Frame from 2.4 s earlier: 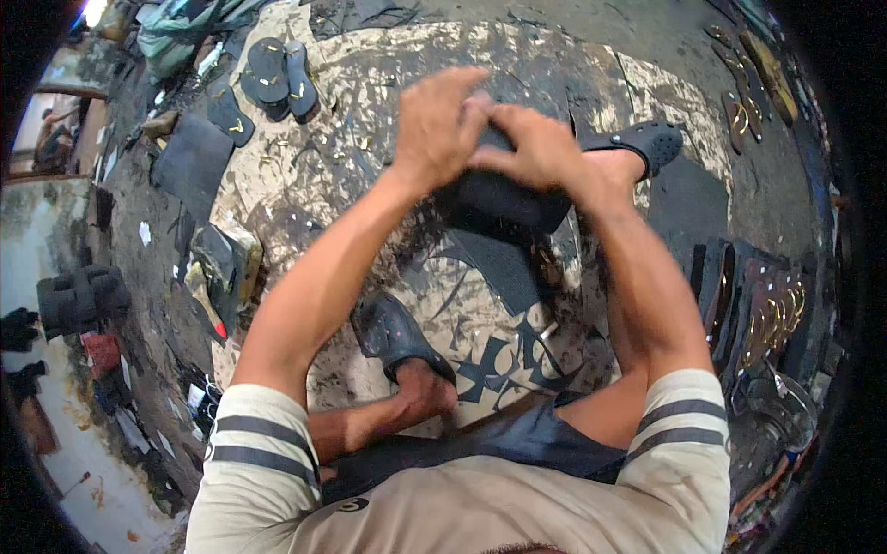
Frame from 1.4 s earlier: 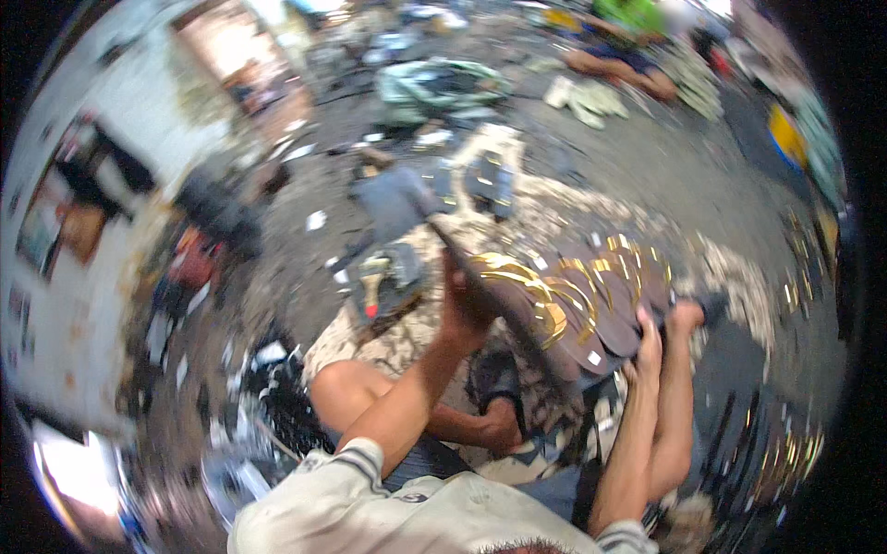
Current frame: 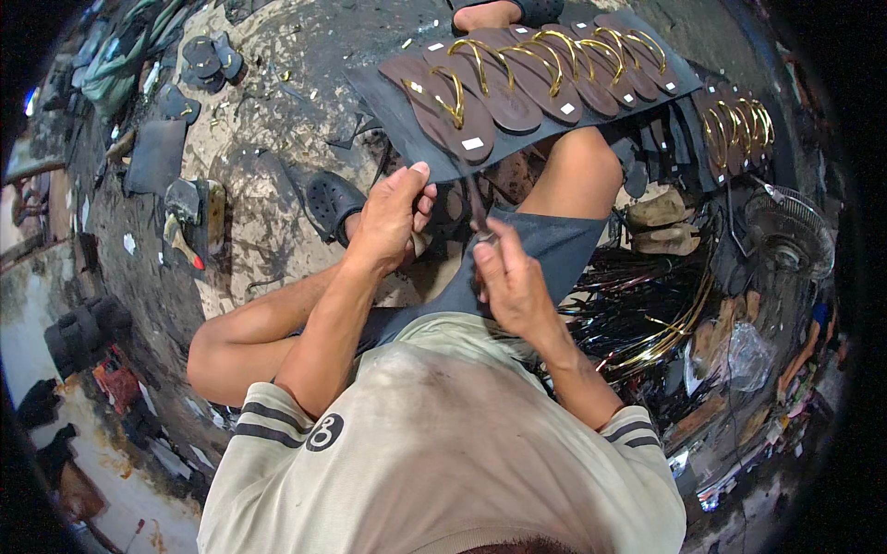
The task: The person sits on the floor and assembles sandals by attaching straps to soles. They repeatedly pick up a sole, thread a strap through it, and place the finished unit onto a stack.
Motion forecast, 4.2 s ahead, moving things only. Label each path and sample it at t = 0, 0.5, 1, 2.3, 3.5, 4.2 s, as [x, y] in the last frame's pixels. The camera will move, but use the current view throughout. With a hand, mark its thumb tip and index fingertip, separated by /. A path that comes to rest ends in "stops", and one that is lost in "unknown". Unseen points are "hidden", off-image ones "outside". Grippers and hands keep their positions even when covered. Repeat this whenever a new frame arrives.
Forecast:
dark rubber sheet with a row of sandals: [527, 90] [515, 80] [528, 85] [510, 80] [491, 89] [496, 98]
long knife with wooden handle: [475, 205] [433, 188] hidden [484, 184] hidden [288, 158]
brown sandal with gold straps: [437, 108] [422, 102] [435, 116] [395, 122] [341, 158] [297, 325]
brown sandal with gold straps: [492, 86] [480, 83] [488, 95] [447, 79] [401, 121] [385, 155]
brown sandal with gold straps: [543, 80] [527, 76] [537, 84] [516, 69] [464, 99] [432, 125]
dark rubber offcut strip: [388, 125] [374, 122] [372, 164] hidden hidden hidden
left hand: [422, 165]/[426, 189] [403, 160]/[405, 188] [395, 218]/[405, 242] [389, 105]/[408, 110] [329, 156]/[345, 151] [244, 271]/[274, 252]
right hand: [487, 248]/[490, 226] [427, 202]/[438, 194] [372, 111]/[376, 107] [498, 240]/[508, 221] [368, 99]/[369, 97] [332, 256]/[327, 226]

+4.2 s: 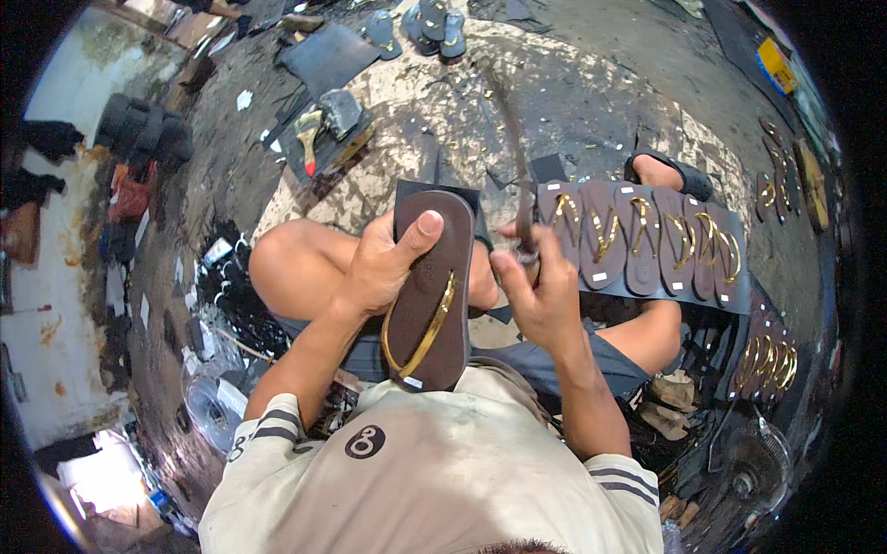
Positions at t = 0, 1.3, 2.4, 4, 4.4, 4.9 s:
long knife with wooden handle: [521, 173] [409, 291] [438, 232] [457, 130] [437, 298] [360, 250]
brown sandal with gold straps: [430, 291] [423, 343] [357, 205] [420, 252] [397, 323] [397, 328]
left hand: [438, 216]/[452, 223] [459, 327]/[467, 311] [353, 191]/[370, 185] [401, 245]/[407, 231] [362, 238]/[385, 249] [381, 269]/[394, 266]
right hand: [492, 264]/[503, 240] [499, 306]/[470, 272] [462, 265]/[461, 239] [424, 206]/[430, 194] [461, 329]/[458, 305] [441, 279]/[428, 250]

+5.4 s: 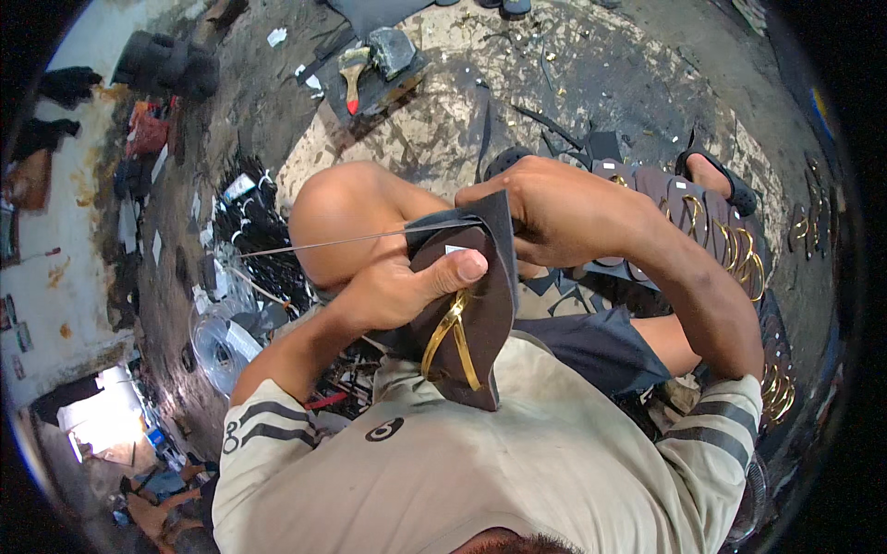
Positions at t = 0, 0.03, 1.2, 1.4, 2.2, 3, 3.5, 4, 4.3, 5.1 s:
dark rubber sheet with a row of sandals: [686, 222] [686, 222] [686, 222] [686, 222] [688, 244] [683, 242] [695, 241] stops
long knife with wooden handle: [395, 233] [395, 232] [501, 192] [554, 195] [652, 297] [632, 195] [607, 129] [541, 288] [480, 224] [630, 155]
brown sandal with gold straps: [464, 312] [465, 312] [445, 218] [466, 179] hidden hidden hidden hidden hidden hidden
brown sandal with gold straps: [613, 175] [613, 175] [613, 175] [613, 175] [624, 195] [653, 188] [606, 172] [514, 271] [502, 279] [477, 131]
brown sandal with gold straps: [654, 191] [654, 191] [654, 191] [654, 191] [660, 215] [659, 208] [656, 216] stops
left hand: [480, 259]/[482, 251] [484, 259]/[485, 251] [453, 227]/[478, 218] [476, 198]/[499, 200] [619, 200]/[607, 206] [623, 186]/[623, 196] [562, 203]/[553, 199] [452, 169]/[466, 195] [459, 219]/[466, 229] [515, 197]/[535, 169]
right hand: [513, 248]/[489, 231] [510, 249]/[488, 233] [514, 204]/[510, 190] [541, 211]/[533, 225] [639, 318]/[642, 310] [611, 216]/[618, 217] [609, 144]/[583, 152] [529, 298]/[542, 268] [529, 279]/[530, 250] [592, 172]/[587, 163]

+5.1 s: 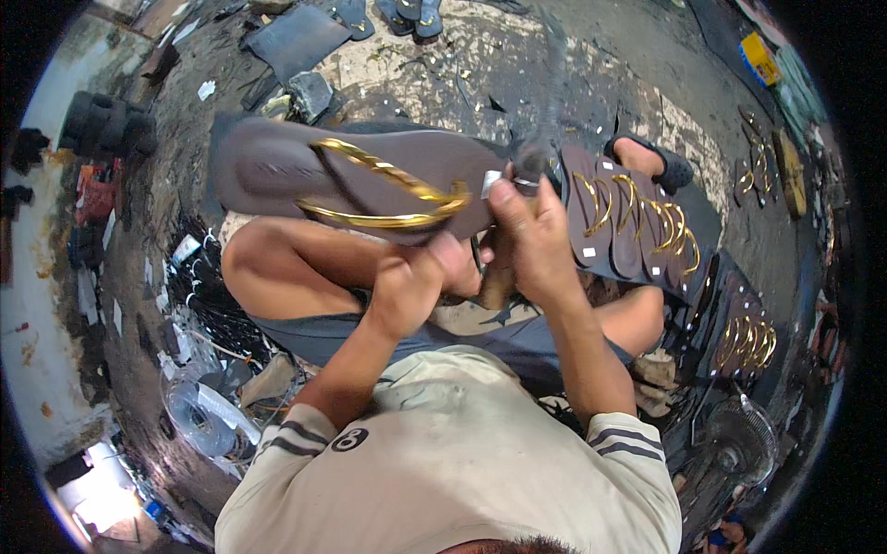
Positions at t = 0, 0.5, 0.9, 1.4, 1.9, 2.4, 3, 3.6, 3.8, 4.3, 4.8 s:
long knife with wooden handle: [534, 159] [453, 259] [396, 236] [321, 174] [442, 140] [383, 243] [351, 303] [430, 154] [431, 186] [517, 188] [670, 286]
brown sandal with gold straps: [360, 180] [348, 231] [342, 253] [339, 254] [402, 279] [376, 325] [393, 343] [363, 193] [367, 220] [461, 181] hidden
left hand: [421, 228]/[440, 195] [347, 238]/[375, 226] [349, 274]/[374, 258] [345, 283]/[365, 266] [364, 215]/[402, 216] [386, 269]/[398, 268] [437, 316]/[435, 306] [382, 183]/[399, 177] [379, 197]/[392, 195] [448, 201]/[456, 202] [547, 186]/[555, 189]
right hand: [496, 185]/[493, 177] [472, 285]/[472, 260] [431, 284]/[419, 253] [329, 169]/[331, 160] [423, 230]/[434, 208] [452, 280]/[443, 249] [467, 288]/[418, 269] [457, 245]/[460, 211] [462, 260]/[466, 232] [510, 222]/[499, 230] [660, 282]/[671, 271]

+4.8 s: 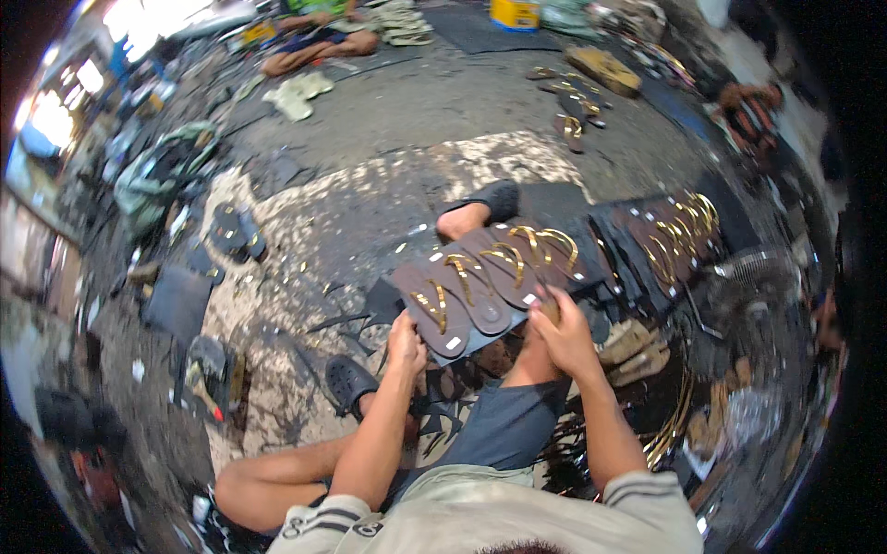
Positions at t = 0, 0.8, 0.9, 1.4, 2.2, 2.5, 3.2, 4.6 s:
dark rubber sheet with a row of sandals: [492, 284] [473, 296] [468, 298] [468, 293] [492, 272] stops
long knife with wooden handle: [546, 302] [486, 380] [479, 376] [434, 344] [358, 287] [323, 329] [276, 370] [356, 439]
brown sandal with gold straps: [432, 310] [410, 322] [406, 325] [392, 333] [347, 377] [350, 439] [351, 477] [283, 452]
left hand: [408, 311]/[418, 306] [403, 298]/[412, 305] [400, 303]/[407, 308] [390, 311]/[395, 313] [337, 369]/[345, 364] [302, 396]/[326, 394] [317, 448]/[343, 433] [294, 464]/[305, 443]
right hand: [532, 310]/[539, 289] [497, 412]/[505, 400] [485, 401]/[496, 390] [450, 366]/[449, 358] [355, 304]/[355, 314] [348, 401]/[348, 377] [322, 419]/[320, 404] [397, 446]/[375, 432]

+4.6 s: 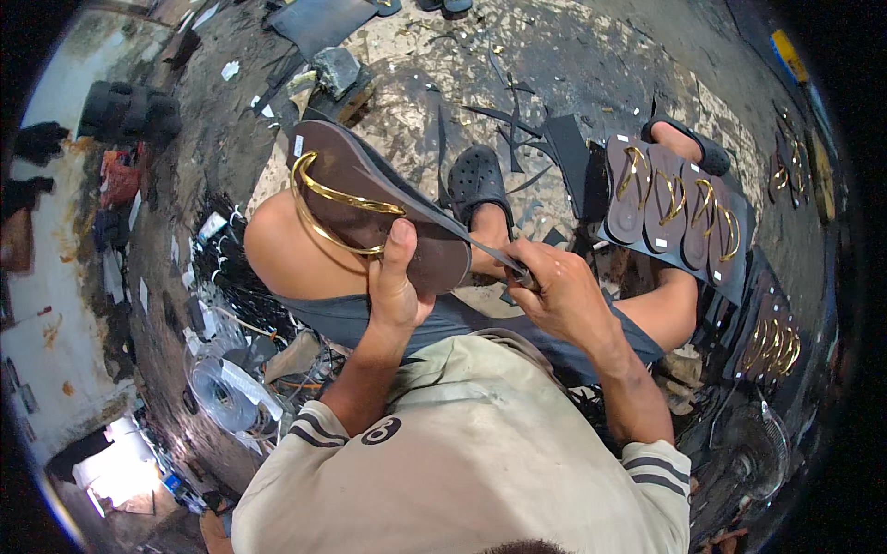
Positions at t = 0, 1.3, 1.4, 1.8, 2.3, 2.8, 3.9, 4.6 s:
long knife with wooden handle: [478, 247] [515, 103] [508, 120] [465, 258] [385, 218] [476, 200] [428, 183] [717, 220]
brown sandal with gold straps: [377, 205] [471, 235] [446, 257] [423, 305] [423, 315] [459, 296] [392, 217] [730, 144]
left hand: [395, 228]/[419, 211] [437, 159]/[452, 160] [415, 158]/[434, 169] [394, 211]/[408, 217] [422, 249]/[430, 239] [393, 255]/[433, 221] [390, 214]/[434, 202] [545, 181]/[548, 175]
right hand: [514, 286]/[509, 255] [493, 201]/[505, 168] [485, 229]/[492, 197] [483, 287]/[480, 265] [483, 250]/[477, 224] [537, 216]/[502, 178] [492, 250]/[496, 221] [715, 193]/[698, 188]

